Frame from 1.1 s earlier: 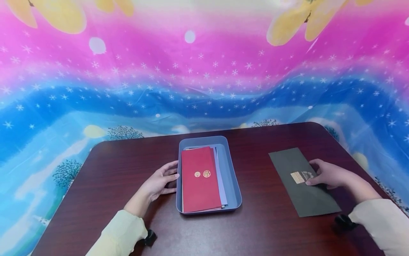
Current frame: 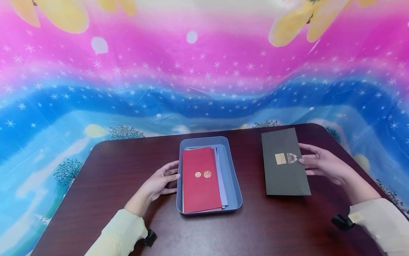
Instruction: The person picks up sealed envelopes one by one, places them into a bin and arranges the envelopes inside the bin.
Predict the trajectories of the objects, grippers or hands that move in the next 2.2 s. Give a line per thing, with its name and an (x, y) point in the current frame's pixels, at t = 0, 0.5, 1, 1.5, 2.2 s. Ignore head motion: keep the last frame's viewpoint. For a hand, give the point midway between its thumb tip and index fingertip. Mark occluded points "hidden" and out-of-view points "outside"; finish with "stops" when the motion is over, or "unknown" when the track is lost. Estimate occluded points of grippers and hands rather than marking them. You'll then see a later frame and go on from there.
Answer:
dark green envelope with gold emblem: (285, 161) (269, 156) (243, 158) (224, 163) (208, 172)
right hand: (302, 152) (284, 147) (258, 148) (240, 153) (221, 160)

